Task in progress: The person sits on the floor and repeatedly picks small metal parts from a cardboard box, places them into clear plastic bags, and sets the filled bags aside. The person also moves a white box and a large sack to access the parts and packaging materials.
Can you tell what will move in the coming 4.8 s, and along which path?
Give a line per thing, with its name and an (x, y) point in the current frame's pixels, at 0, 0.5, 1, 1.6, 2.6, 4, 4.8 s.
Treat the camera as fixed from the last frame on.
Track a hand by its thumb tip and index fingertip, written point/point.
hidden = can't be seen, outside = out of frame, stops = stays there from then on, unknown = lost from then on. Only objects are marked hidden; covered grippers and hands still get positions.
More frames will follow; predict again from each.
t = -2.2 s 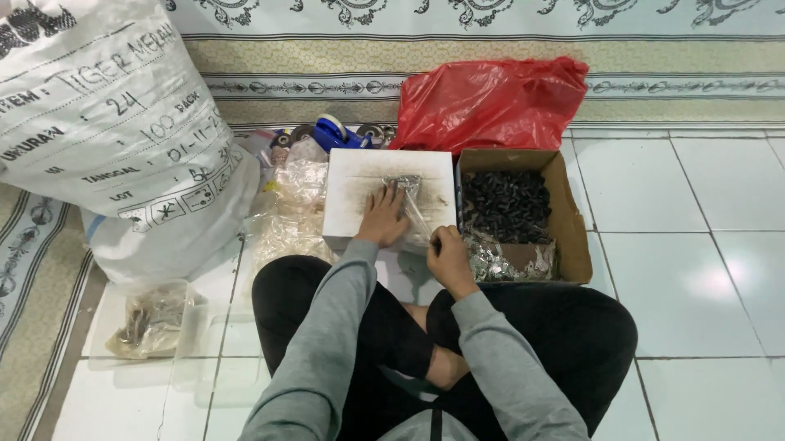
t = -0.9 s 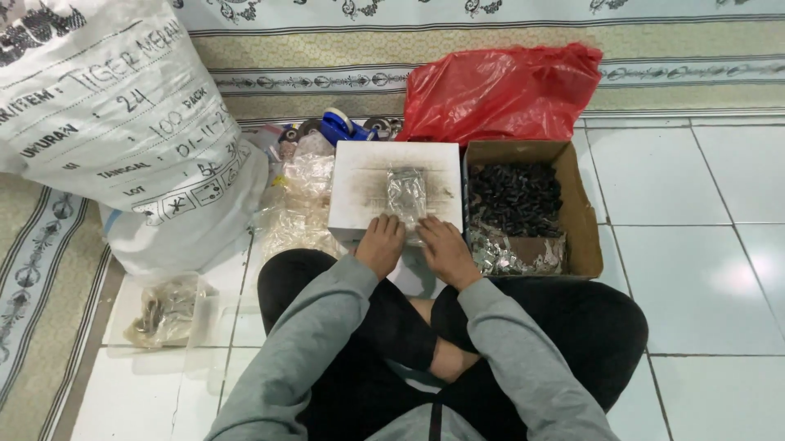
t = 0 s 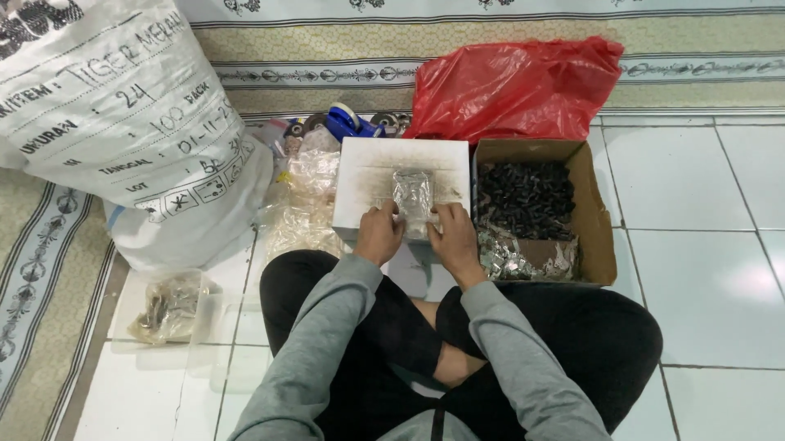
clear plastic bag of metal parts: (413, 200) (410, 193) (411, 191) (409, 186) (412, 190) (413, 192) (406, 185)
left hand: (400, 222)/(396, 215) (403, 222)/(406, 215) (399, 201)/(399, 204) (425, 219)/(420, 201) (446, 229)/(426, 206) (438, 233)/(430, 209) (423, 228)/(419, 203)
right hand: (429, 224)/(432, 210) (428, 215)/(422, 214) (424, 202)/(427, 205) (427, 201)/(426, 199) (359, 119)/(364, 126) (378, 133)/(382, 135) (420, 181)/(430, 174)

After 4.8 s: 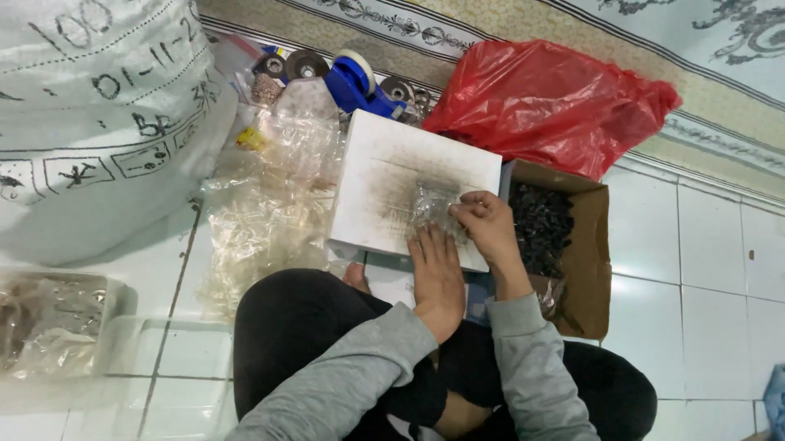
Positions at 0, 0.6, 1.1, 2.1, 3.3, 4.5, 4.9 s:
clear plastic bag of metal parts: (435, 211) (436, 211) (437, 210) (457, 227) (439, 225) (404, 211) (168, 285)
left hand: (451, 272)/(449, 237) (448, 270)/(444, 240) (443, 264)/(442, 236) (463, 241)/(445, 230) (447, 257)/(439, 219) (384, 241)/(364, 215) (110, 352)/(109, 330)
right hand: (453, 209)/(461, 199) (438, 217)/(456, 212) (442, 224)/(466, 219) (479, 229)/(481, 231) (449, 262)/(450, 222) (427, 213)/(432, 195) (166, 291)/(165, 259)

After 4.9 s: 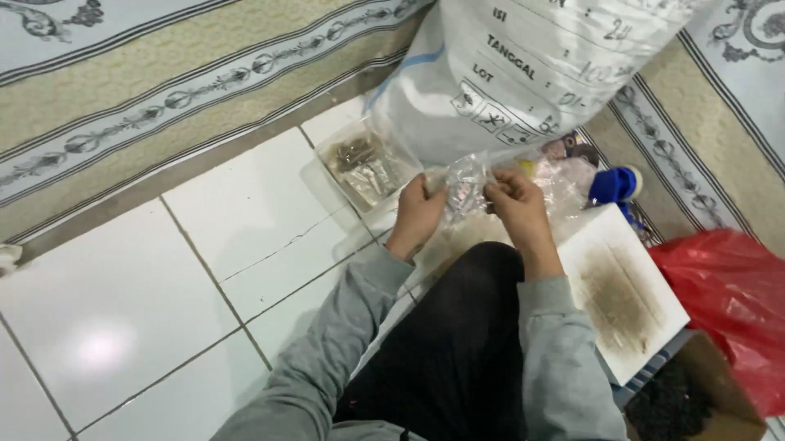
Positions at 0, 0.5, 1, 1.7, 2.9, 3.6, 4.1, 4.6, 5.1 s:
clear plastic bag of metal parts: (465, 187) (360, 162) (376, 165) (387, 173) stops
left hand: (443, 190)/(439, 181) (365, 192)/(362, 171) (372, 197)/(368, 172) (655, 428)/(664, 416) outside (672, 438)/(673, 440) (670, 436)/(670, 439) (672, 437)/(666, 438) (693, 440)/(690, 440)
right hand: (486, 187)/(493, 173) (372, 196)/(371, 172) (402, 205)/(397, 179) outside outside outside outside outside outside

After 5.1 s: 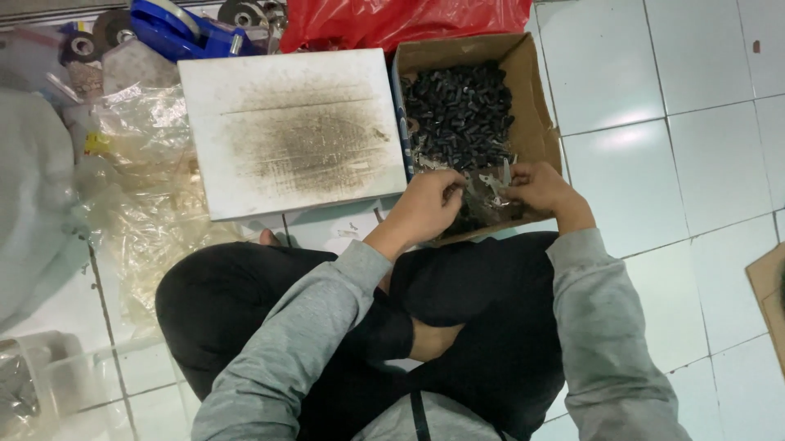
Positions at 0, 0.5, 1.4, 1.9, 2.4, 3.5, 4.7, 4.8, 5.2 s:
pair of flat silver metal parts: (488, 186) (479, 194) (476, 191) (477, 188) (334, 134) (333, 148) stops
few flat silver metal parts: hidden hidden hidden hidden hidden hidden (476, 161) (470, 157) (459, 156)
left hand: (460, 192)/(467, 183) (464, 197)/(466, 179) (460, 194)/(462, 172) (460, 194)/(464, 175) (324, 140)/(326, 133) (456, 192)/(468, 180) (490, 177)/(480, 166) (488, 168)/(475, 158) (475, 170)/(468, 165)
right hand: (500, 196)/(500, 187) (477, 211)/(479, 203) (479, 210)/(476, 197) (476, 201)/(478, 194) (347, 152)/(346, 134) (485, 201)/(498, 201) (485, 195)/(489, 187) (480, 203)/(478, 192) (481, 200)/(478, 197)

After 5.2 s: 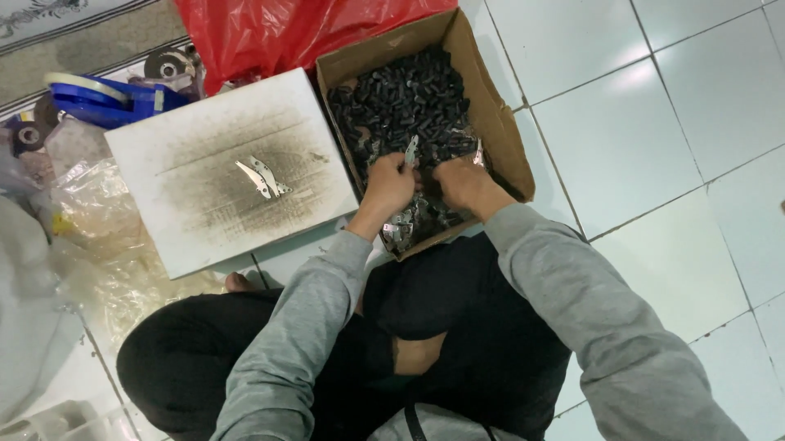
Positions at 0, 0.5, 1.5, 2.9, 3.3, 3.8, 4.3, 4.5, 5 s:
few flat silver metal parts: (411, 152) (439, 167) (436, 154) (261, 164) (253, 170) stops
left hand: (417, 168)/(414, 162) (432, 175)/(437, 180) (430, 160)/(427, 157) (254, 169)/(244, 154) (455, 179)/(457, 178) (460, 158)/(463, 159) (458, 159)/(461, 152) (460, 149)/(466, 148) (462, 152)/(466, 141)
right hand: (447, 191)/(445, 188) (442, 184)/(452, 184) (437, 170)/(445, 159) (345, 134)/(356, 120) (491, 155)/(501, 153) (488, 157)/(487, 170) (494, 152)/(493, 159) (490, 147)/(489, 154) (478, 143)/(478, 140)

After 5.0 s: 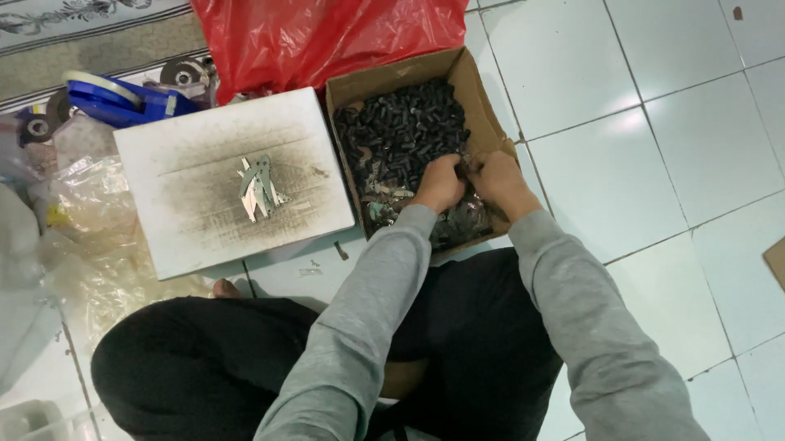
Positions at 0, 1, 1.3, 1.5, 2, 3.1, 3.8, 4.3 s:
handful of flat silver metal parts: hidden (443, 172) (457, 183) (456, 178) (445, 175) (417, 160) (439, 166) (426, 168)
left hand: (458, 180)/(462, 170) (446, 176)/(446, 167) (452, 166)/(454, 165) (458, 177)/(450, 170) (446, 173)/(439, 167) (416, 154)/(420, 153) (450, 174)/(440, 169) (432, 169)/(426, 163)
right hand: (473, 173)/(474, 170) (484, 180)/(491, 186) (468, 187)/(468, 185) (493, 185)/(496, 185) (497, 193)/(503, 198) (484, 174)/(485, 179) (458, 175)/(456, 179) (456, 193)/(448, 183)

